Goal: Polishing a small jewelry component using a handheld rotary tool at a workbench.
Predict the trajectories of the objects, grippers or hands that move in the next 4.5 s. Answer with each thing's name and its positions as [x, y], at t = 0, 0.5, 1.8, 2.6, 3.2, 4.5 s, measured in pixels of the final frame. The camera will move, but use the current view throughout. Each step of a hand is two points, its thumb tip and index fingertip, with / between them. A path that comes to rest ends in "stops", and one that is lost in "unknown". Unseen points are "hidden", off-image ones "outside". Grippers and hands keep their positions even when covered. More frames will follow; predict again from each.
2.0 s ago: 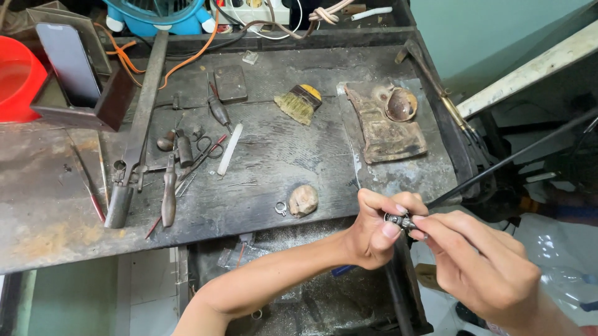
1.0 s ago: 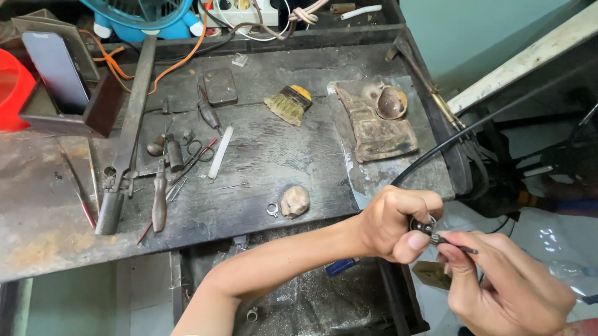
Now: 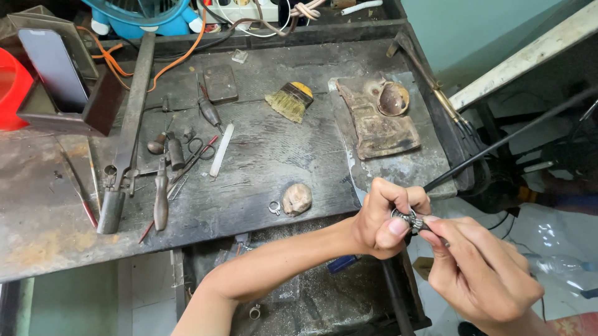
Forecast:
silver rotary tool handpiece: [403, 218] [399, 222] [413, 222] [313, 225] [385, 209] [343, 167]
metal chuck key: [427, 227] [423, 225] [430, 224] [299, 142] stops
white candle: [221, 150] [221, 150] [221, 150] [221, 150] [219, 144] [274, 140]
left hand: [403, 220]/[399, 207] [399, 223]/[398, 209] [405, 216]/[407, 212] [276, 221]/[281, 223] [223, 167]/[216, 170] [270, 168]/[268, 155]
right hand: [425, 228]/[433, 222] [424, 227]/[430, 220] [431, 214]/[423, 238] [345, 225]/[354, 247] [373, 206]/[390, 201] [336, 167]/[354, 157]

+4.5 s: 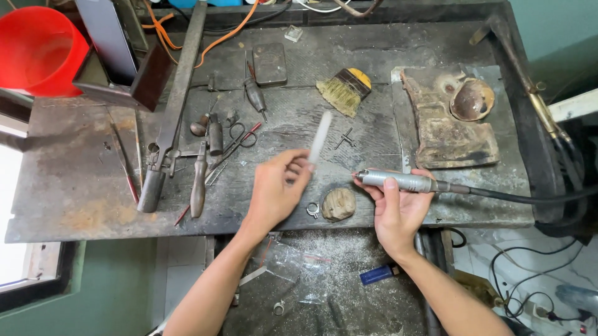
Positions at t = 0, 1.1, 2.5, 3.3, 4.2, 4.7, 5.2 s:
silver rotary tool handpiece: [397, 181] [401, 198] [397, 198] stops
white candle: [320, 138] [267, 128] stops
silver ring: [312, 209] [342, 188] stops
left hand: [311, 169]/[310, 154] [340, 191]/[346, 180] [341, 192]/[342, 189] stops
right hand: [388, 180]/[412, 171] [383, 197]/[413, 191] [370, 197]/[377, 187] [362, 195]/[371, 187] [372, 200]/[382, 193] [367, 197]/[377, 188] [363, 197]/[374, 187]

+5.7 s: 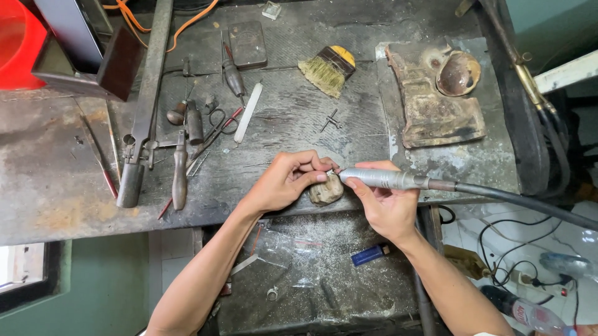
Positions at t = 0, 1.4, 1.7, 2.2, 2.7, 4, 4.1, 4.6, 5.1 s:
silver rotary tool handpiece: [381, 178] [385, 153] [384, 151] [391, 152] [378, 163] [376, 164] [376, 164] [380, 168] [382, 170]
left hand: [328, 176]/[327, 176] [322, 176]/[320, 170] [320, 177]/[319, 171] [316, 177]/[318, 171] [317, 177]/[316, 169] [320, 175]/[315, 176] [318, 174]/[314, 176] [319, 174]/[316, 174] [319, 173]/[318, 173]
right hand: [346, 179]/[355, 169] [384, 129]/[377, 145] [387, 126]/[379, 145] [399, 118]/[390, 142] [384, 134]/[375, 155] [355, 144]/[363, 163] [355, 146]/[364, 163] [361, 147]/[368, 166] [362, 149]/[368, 167]

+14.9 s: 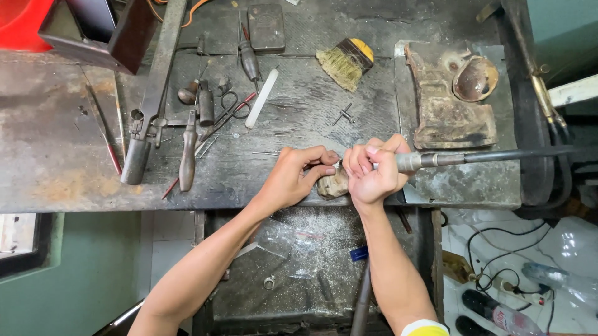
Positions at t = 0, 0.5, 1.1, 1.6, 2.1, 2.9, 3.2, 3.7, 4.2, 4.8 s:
silver rotary tool handpiece: [394, 162] [394, 165] [398, 167] [394, 163] [393, 164] [391, 165] [394, 167] [394, 169] [391, 166] [405, 170]
left hand: [336, 168]/[331, 167] [337, 169]/[333, 166] [331, 168]/[332, 163] [331, 167]/[332, 162] [331, 168]/[332, 164] [333, 169]/[333, 165] [333, 168]/[334, 164] [333, 168]/[334, 163] [333, 168]/[334, 163] [332, 168]/[338, 154]
right hand: [369, 146]/[380, 162] [370, 149]/[379, 165] [376, 149]/[383, 166] [368, 148]/[378, 163] [367, 147]/[377, 163] [366, 148]/[375, 164] [369, 151]/[379, 166] [369, 151]/[379, 167] [363, 151]/[376, 165] [381, 152]/[390, 168]

